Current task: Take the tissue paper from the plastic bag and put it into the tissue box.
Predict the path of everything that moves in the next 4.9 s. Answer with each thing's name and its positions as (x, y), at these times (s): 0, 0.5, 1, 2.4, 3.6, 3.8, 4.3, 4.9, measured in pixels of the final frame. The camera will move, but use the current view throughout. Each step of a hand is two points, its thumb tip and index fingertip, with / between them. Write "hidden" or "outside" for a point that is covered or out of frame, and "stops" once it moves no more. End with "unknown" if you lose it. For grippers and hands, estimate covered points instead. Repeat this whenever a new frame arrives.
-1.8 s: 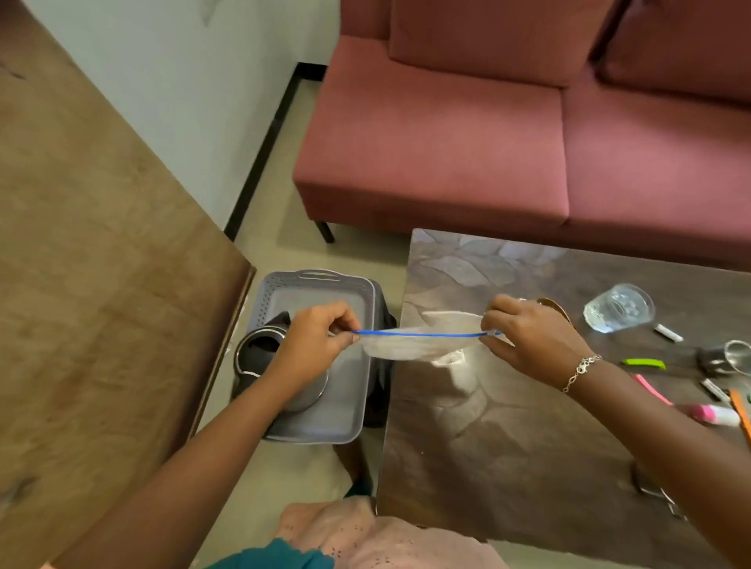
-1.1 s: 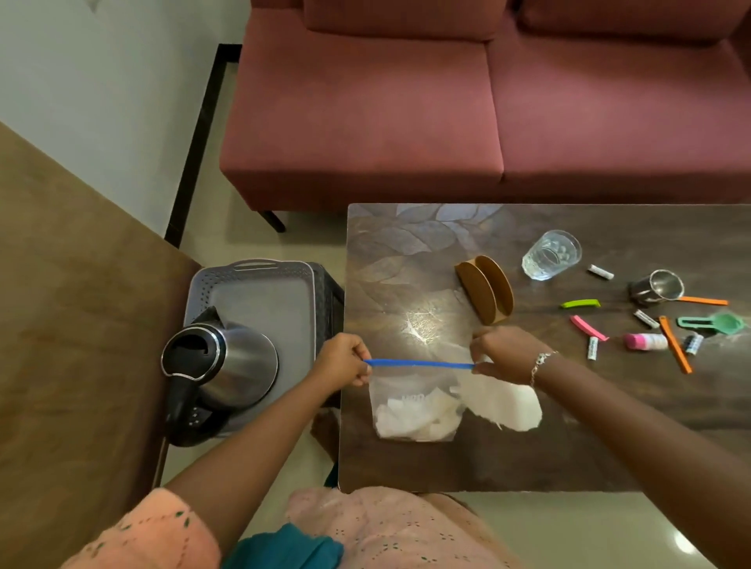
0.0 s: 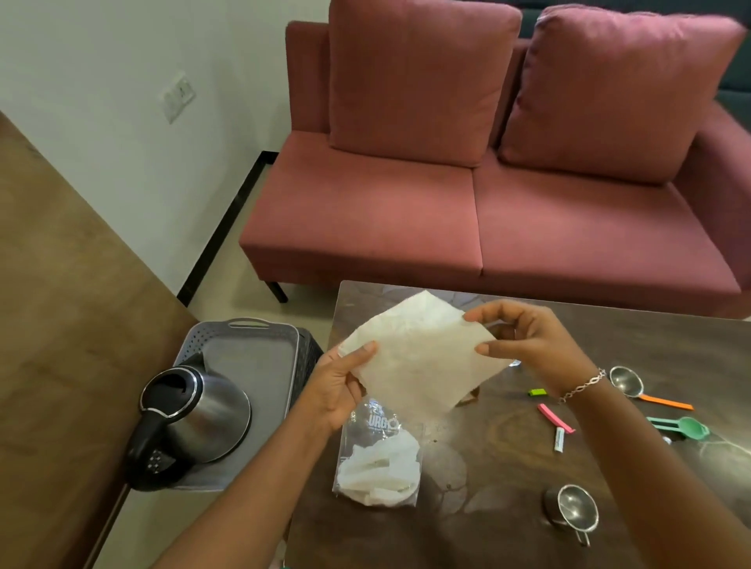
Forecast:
white tissue sheet: (422, 355) (421, 363) (430, 356) (467, 333) (450, 342) (447, 340) (429, 327) (435, 321)
brown wooden tissue holder: (469, 397) (469, 397) (469, 397) (469, 397) (451, 359) (443, 353) (428, 335) (434, 338)
left hand: (378, 348)/(378, 332) (379, 338)/(369, 329) (376, 353)/(381, 350) (442, 336)/(416, 296) (433, 374)/(426, 330) (427, 373)/(421, 333) (420, 372)/(419, 330) (412, 377)/(406, 338)
right hand: (476, 352)/(468, 326) (485, 362)/(477, 338) (491, 344)/(486, 341) (487, 328)/(495, 331) (443, 354)/(470, 344) (450, 363)/(465, 346) (448, 329)/(443, 315) (452, 332)/(454, 303)

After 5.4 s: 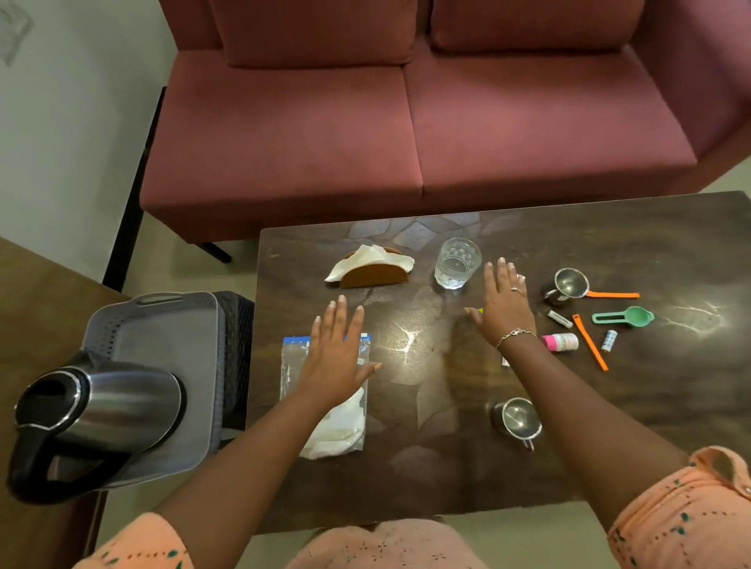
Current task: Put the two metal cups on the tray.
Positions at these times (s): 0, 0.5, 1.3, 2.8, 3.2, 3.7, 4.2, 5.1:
small steel cup: (518, 419) (518, 419) (518, 419) (493, 394) (446, 403) (294, 441) (194, 397) (16, 301)
small steel cup: (567, 285) (567, 285) (567, 285) (586, 280) (560, 325) (443, 354) (317, 338) (153, 301)
left hand: (381, 354)/(356, 299) (431, 411)/(402, 353) (516, 440)/(498, 446) (509, 416)/(524, 417) (464, 427)/(481, 432) (308, 483)/(322, 496) (202, 441)/(210, 450) (2, 328)/(10, 331)
right hand: (469, 306)/(492, 262) (533, 344)/(563, 298) (589, 331)/(593, 318) (579, 303)/(577, 299) (553, 352)/(553, 353) (434, 388)/(426, 398) (313, 375)/(296, 385) (135, 332)/(125, 334)

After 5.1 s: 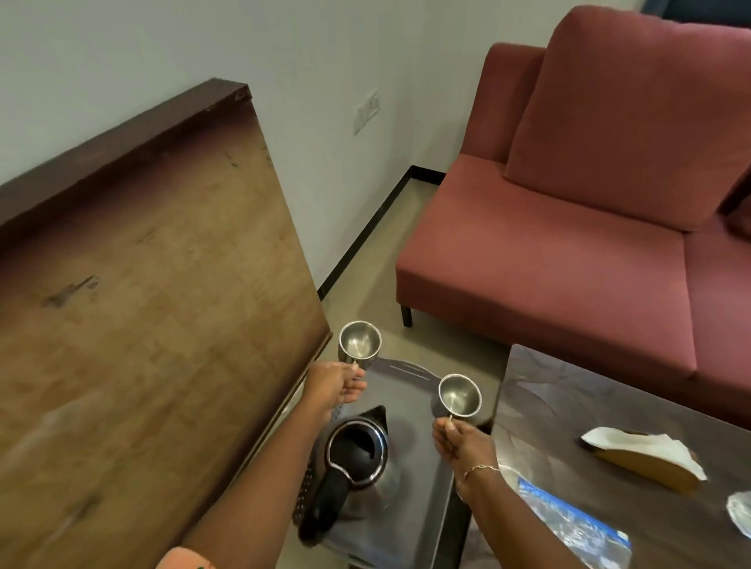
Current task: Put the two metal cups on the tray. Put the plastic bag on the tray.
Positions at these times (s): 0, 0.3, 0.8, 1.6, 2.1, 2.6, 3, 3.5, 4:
clear zip bag with blue seal: (575, 530) (575, 530) (575, 530) (575, 530) (575, 530) (575, 530) (575, 530) outside outside
small steel cup: (359, 343) (358, 355) (370, 373) stops
small steel cup: (458, 397) (418, 380) (402, 385) stops
left hand: (355, 367)/(364, 376) (350, 376)/(355, 383) (360, 394)/(361, 398) (357, 401)/(359, 398) (410, 385)/(408, 369) (549, 542)/(542, 496) outside/(516, 549) (523, 548)/(515, 549) (522, 545)/(515, 540)
right hand: (441, 422)/(430, 419) (403, 404)/(398, 402) (390, 408)/(387, 408) (398, 418)/(397, 411) (482, 449)/(485, 437) outside/(665, 566) outside outside outside

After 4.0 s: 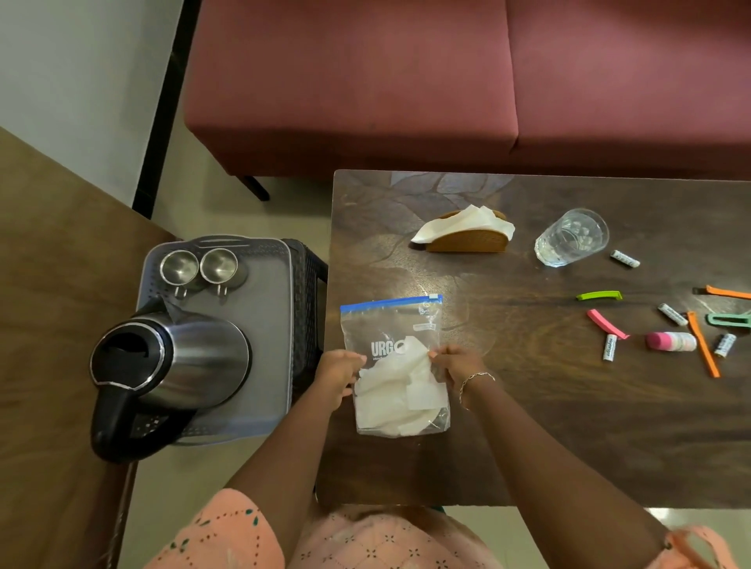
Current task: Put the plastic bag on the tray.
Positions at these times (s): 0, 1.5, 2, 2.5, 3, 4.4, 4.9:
clear zip bag with blue seal: (395, 367) (105, 276) (103, 288) (41, 299) (41, 299) (174, 306) (193, 300)
left hand: (364, 357)/(362, 356) (89, 286)/(70, 280) (96, 302)/(86, 304) (40, 310)/(13, 276) (209, 303)/(166, 260) (117, 323)/(125, 307) (65, 332)/(49, 297)
right hand: (430, 358)/(434, 359) (196, 286)/(199, 277) (205, 293)/(218, 294) (260, 292)/(259, 249) (403, 315)/(409, 263) (241, 299)/(245, 303) (277, 294)/(267, 260)

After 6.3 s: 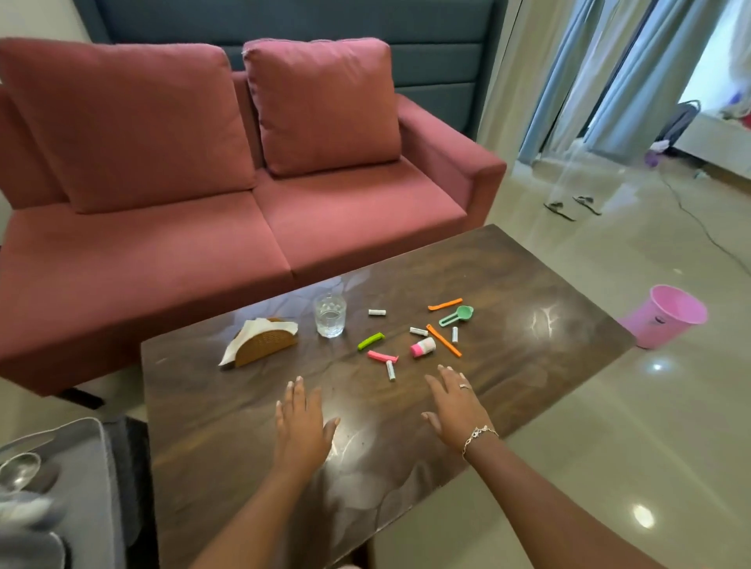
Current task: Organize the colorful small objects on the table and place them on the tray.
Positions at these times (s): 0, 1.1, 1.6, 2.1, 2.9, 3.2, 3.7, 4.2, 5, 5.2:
lime green bag clip: (371, 340) (371, 340) (366, 345) (341, 348) outside outside outside outside stops
pink bag clip: (383, 357) (383, 357) (386, 360) (306, 392) outside outside outside outside outside outside
left hand: (336, 409)/(317, 379) (369, 349)/(369, 345) (372, 352)/(372, 350) (308, 408)/(304, 399) outside outside outside outside outside outside
right hand: (422, 405)/(426, 365) (404, 329)/(400, 326) (373, 338)/(369, 338) (343, 351)/(330, 342) (57, 568)/outside outside outside outside/(79, 562) (86, 532)/(72, 540) (119, 500)/(104, 505)

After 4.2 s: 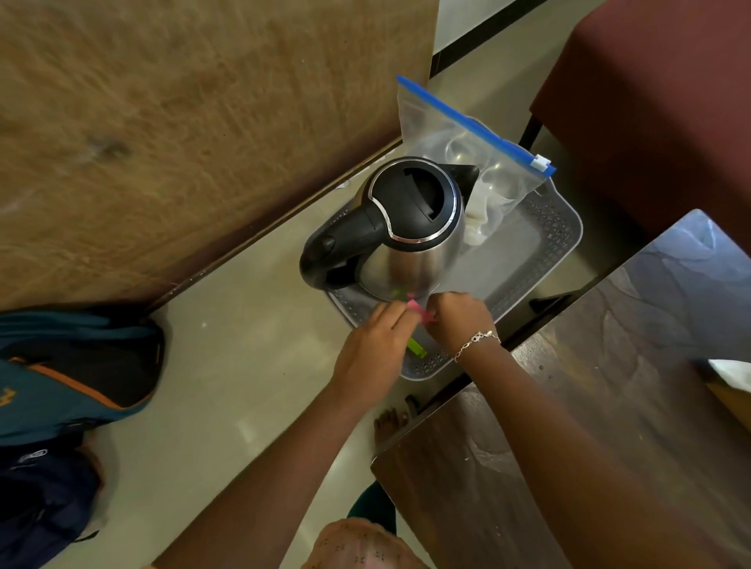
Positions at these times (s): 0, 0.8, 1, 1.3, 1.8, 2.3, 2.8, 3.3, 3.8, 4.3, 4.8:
pink bag clip: (420, 311) (424, 344) (423, 339) stops
long orange bag clip: outside outside outside outside outside outside outside outside outside (701, 468) (461, 307)
long orange bag clip: outside outside outside outside outside outside outside outside outside (653, 475) (468, 367)
left hand: (399, 344)/(413, 330) (408, 349)/(400, 320) (406, 352)/(401, 319) (517, 408)/(522, 360) outside outside outside outside outside (565, 450)/(589, 461) (417, 371)/(422, 371)
right hand: (421, 309)/(434, 313) (468, 320)/(456, 303) (510, 344)/(499, 325) (565, 413)/(596, 370) outside outside outside outside outside (719, 507)/(704, 479) (492, 295)/(475, 293)

